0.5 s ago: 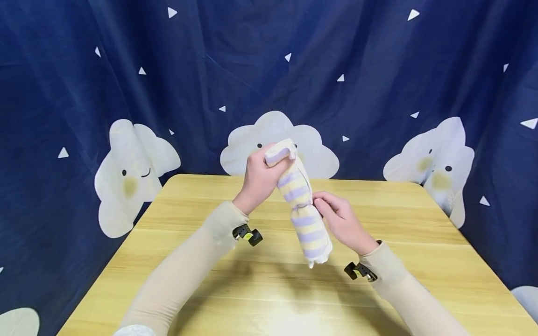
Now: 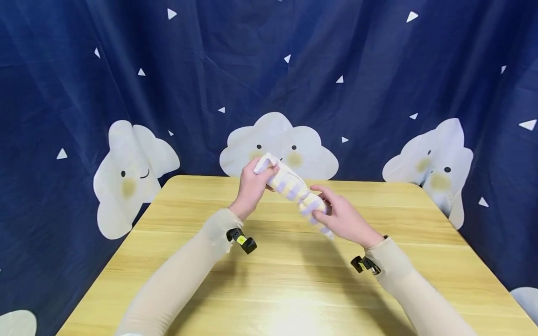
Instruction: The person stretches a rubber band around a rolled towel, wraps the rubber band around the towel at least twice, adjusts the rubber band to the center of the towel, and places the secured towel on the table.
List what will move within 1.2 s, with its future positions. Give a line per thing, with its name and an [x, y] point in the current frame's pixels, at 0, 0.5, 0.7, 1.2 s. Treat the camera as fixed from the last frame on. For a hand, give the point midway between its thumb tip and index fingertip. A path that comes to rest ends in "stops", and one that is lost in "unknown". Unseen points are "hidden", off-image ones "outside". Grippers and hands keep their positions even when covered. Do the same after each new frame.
left hand: [275, 164] [269, 171] [267, 175] [264, 193]

